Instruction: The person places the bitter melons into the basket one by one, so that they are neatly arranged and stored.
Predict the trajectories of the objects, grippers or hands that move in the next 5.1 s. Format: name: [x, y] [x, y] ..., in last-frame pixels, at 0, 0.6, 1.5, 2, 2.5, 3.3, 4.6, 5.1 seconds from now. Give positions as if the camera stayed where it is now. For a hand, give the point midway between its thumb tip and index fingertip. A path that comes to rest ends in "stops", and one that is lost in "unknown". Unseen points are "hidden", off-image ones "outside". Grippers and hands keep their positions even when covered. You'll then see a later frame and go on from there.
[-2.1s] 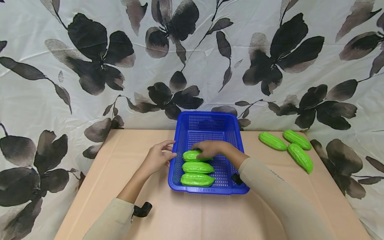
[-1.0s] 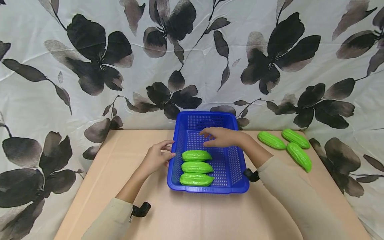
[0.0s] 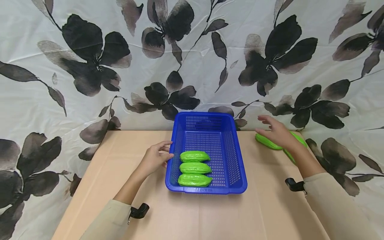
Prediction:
green bitter melon: [268, 141] [268, 140] [267, 140] [267, 140] [266, 136] [255, 127] [205, 126] [199, 132]
right hand: [257, 123] [263, 134] [264, 138] [263, 138] [262, 134] [251, 126] [202, 127] [195, 133]

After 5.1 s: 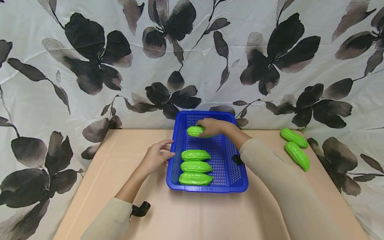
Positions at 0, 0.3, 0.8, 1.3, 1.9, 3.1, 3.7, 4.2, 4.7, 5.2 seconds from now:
green bitter melon: [200, 131] [199, 136] [199, 140] [198, 143] [196, 145] [196, 143] [195, 147] stops
right hand: [196, 132] [195, 136] [195, 141] [194, 143] [191, 145] [192, 141] [207, 126] [240, 121] [275, 134] [298, 146]

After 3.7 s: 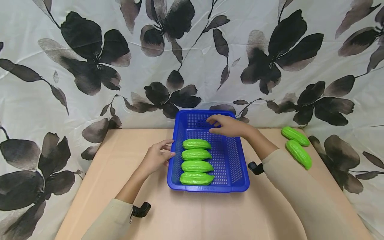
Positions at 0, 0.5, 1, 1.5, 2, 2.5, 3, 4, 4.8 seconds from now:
green bitter melon: [299, 154] [299, 154] [299, 154] [299, 154] [300, 162] [301, 160] [300, 161] [285, 144] [245, 128]
right hand: [208, 126] [240, 121] [276, 133] [300, 146] [306, 157] [303, 157] [301, 158] [285, 141] [245, 126]

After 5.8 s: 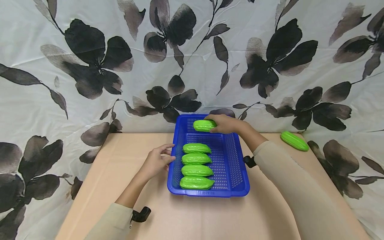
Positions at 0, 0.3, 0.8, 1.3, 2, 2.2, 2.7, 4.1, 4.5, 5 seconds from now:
green bitter melon: [206, 126] [201, 127] [199, 134] [197, 137] stops
right hand: [205, 126] [199, 126] [197, 133] [196, 137] [195, 137] [194, 136] [195, 132] [248, 119] [271, 124] [291, 134]

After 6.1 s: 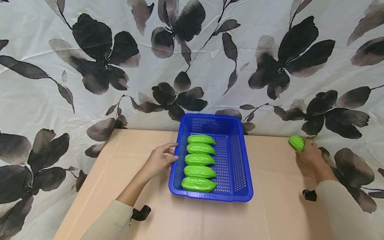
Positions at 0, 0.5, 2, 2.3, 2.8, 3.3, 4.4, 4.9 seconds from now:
green bitter melon: [299, 145] [300, 146] [268, 132] [256, 129] [237, 119] [219, 114] [205, 127] [202, 129]
right hand: [304, 145] [303, 145] [268, 131] [256, 128] [238, 118] [218, 114] [205, 127] [202, 127]

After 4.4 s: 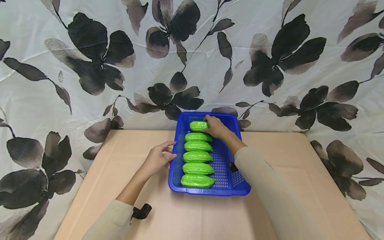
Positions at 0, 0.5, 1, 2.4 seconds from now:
right hand: [202, 125] [198, 126] [198, 127] [210, 113]

